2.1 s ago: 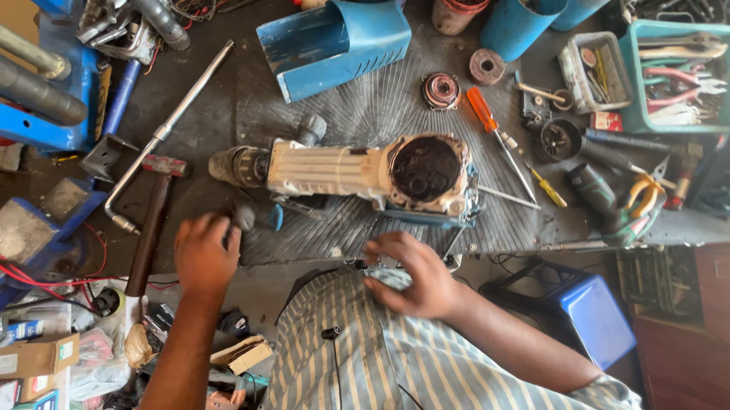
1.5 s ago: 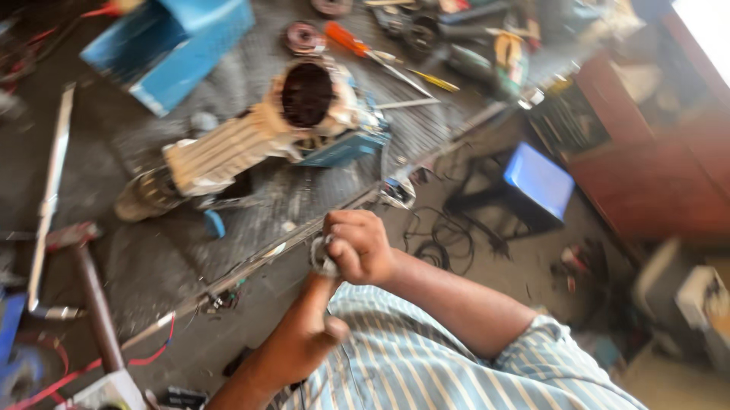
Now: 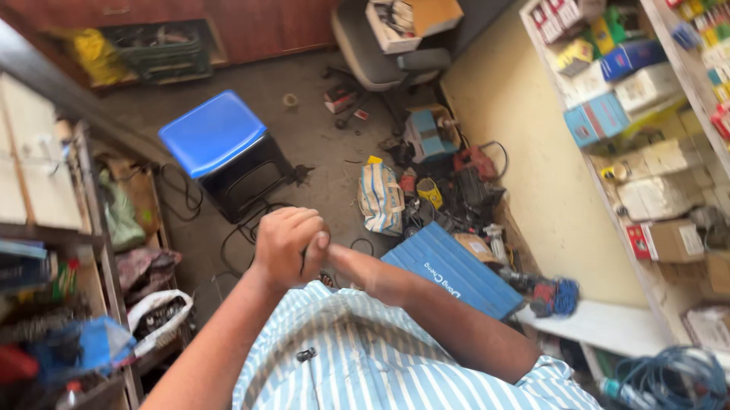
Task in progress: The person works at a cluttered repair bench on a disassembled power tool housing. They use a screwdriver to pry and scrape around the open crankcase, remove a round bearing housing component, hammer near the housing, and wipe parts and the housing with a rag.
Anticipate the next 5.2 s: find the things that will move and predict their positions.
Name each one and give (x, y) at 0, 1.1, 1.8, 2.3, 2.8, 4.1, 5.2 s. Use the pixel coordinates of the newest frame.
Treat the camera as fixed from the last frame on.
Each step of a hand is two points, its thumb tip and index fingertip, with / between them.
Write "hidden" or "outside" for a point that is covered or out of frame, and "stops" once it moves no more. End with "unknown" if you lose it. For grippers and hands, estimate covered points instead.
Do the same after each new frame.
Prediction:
grey rag: (310, 257) outside outside outside outside outside outside
left hand: (331, 235)/(320, 237) outside outside outside outside outside outside
right hand: (383, 276)/(300, 257) outside outside outside outside outside outside

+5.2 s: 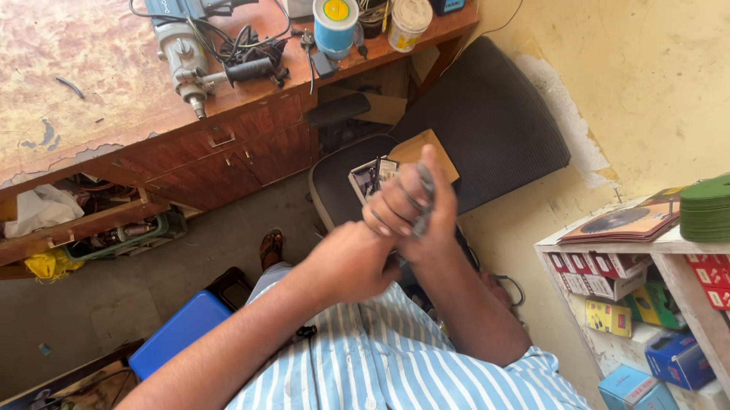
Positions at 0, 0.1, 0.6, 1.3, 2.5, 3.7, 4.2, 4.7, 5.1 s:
grey rag: (420, 205) (461, 208) (406, 227) (472, 212) (439, 215) hidden hidden (311, 159) (336, 266)
left hand: (392, 269)/(394, 246) (403, 307)/(414, 266) (414, 205)/(316, 134) (309, 372)/(308, 335) (310, 228)/(290, 195) (184, 259)/(167, 241) (153, 244)/(147, 222) (131, 250)/(150, 238) (127, 248)/(146, 234)
right hand: (441, 149)/(431, 205) (490, 144)/(468, 210) (442, 185)/(406, 223) (516, 175)/(477, 201) (462, 183)/(437, 205) unknown

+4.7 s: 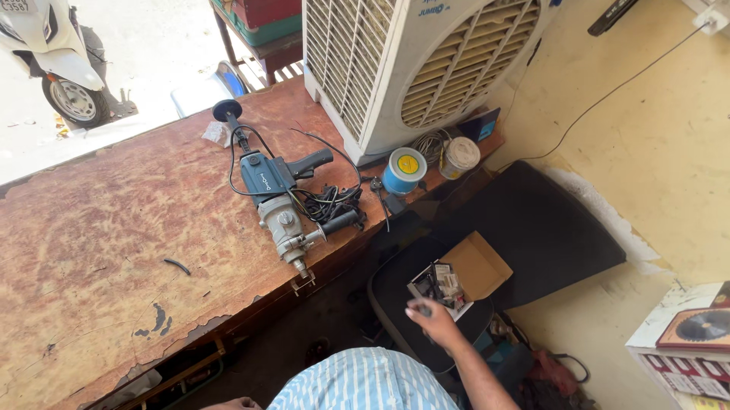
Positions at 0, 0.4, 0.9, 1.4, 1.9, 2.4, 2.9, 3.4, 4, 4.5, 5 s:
grey rag: (420, 303) (454, 403) (451, 385) (460, 408) outside hidden hidden hidden hidden (507, 407) outside
black smartphone: hidden hidden (244, 378) (263, 345) (316, 316) (422, 143) (432, 161) (430, 167) (425, 166) (417, 165) (417, 165)
left hand: outside/(260, 404) outside/(256, 401) (247, 399)/(267, 358) (268, 363)/(287, 329) (321, 343)/(313, 307) (422, 175)/(415, 136) (447, 171)/(439, 143) (439, 181)/(434, 155) (433, 135)/(417, 150) (448, 283)/(452, 271) outside
right hand: (401, 308)/(402, 306) (430, 376)/(434, 386) (426, 365)/(426, 370) (437, 387)/(438, 393) (445, 404)/outside outside outside outside outside (515, 379)/(494, 370) (433, 409)/outside

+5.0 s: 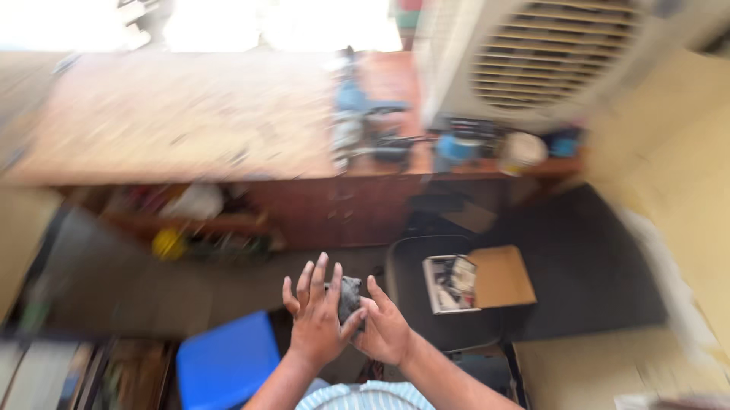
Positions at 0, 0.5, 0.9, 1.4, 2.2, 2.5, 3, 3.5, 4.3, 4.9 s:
grey rag: (348, 300) outside outside outside outside outside hidden hidden hidden hidden
left hand: (362, 309)/(336, 270) outside outside outside unknown
right hand: (375, 275)/(334, 286) outside outside outside outside outside outside unknown

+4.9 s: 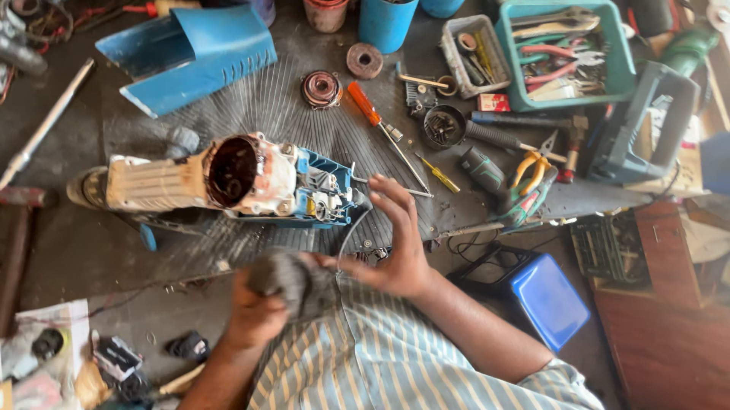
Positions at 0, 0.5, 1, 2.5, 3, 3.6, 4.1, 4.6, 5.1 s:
grey rag: (291, 285) (269, 269) (297, 257) (317, 264) (279, 128) (255, 131) (254, 146) (227, 157) (207, 200)
blue and silver power tool housing: (217, 184) (219, 186) (225, 186) (231, 181) (236, 178) (219, 182) (189, 185) (180, 191) (167, 193)
left hand: (285, 304)/(298, 266) (273, 277)/(252, 258) (300, 251)/(286, 241) (313, 271)/(326, 256) (242, 113)/(259, 84) (262, 151)/(277, 130) (260, 158)/(281, 140) (224, 155)/(245, 148) (202, 219)/(212, 198)
right hand: (340, 251)/(373, 189) (315, 219)/(319, 133) (317, 219)/(312, 149) (320, 265)/(354, 183) (289, 227)/(298, 136) (296, 225)/(300, 141) (298, 227)/(306, 142) (296, 232)/(305, 147) (293, 233)/(302, 148)

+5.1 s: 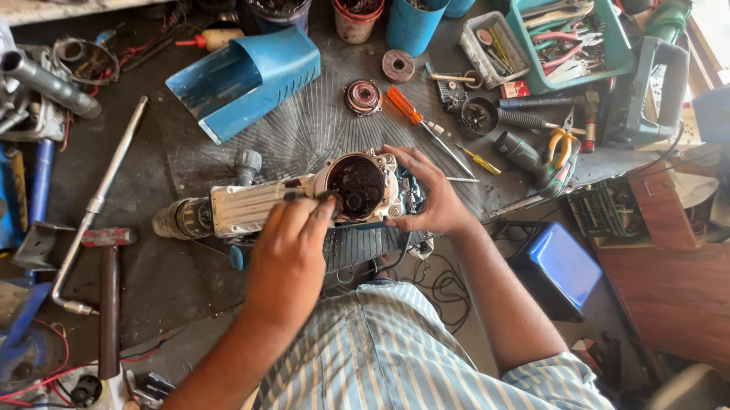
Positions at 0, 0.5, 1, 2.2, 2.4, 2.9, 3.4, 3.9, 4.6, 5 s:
grey rag: (323, 205) (325, 209) (348, 160) (347, 110) (379, 153) (318, 162) (302, 185) (353, 202) (397, 154) (399, 175)
blue and silver power tool housing: (299, 203) (308, 200) (331, 198) (350, 183) (347, 187) (332, 191) (313, 190) (314, 187) (345, 187) (343, 182)
left hand: (319, 223)/(329, 202) (321, 220)/(331, 185) (334, 166)/(352, 130) (321, 117)/(364, 113) (363, 169)/(392, 156) (294, 173)/(330, 160) (292, 218)/(307, 189) (339, 221)/(355, 190) (388, 187)/(403, 155) (391, 209)/(410, 182)

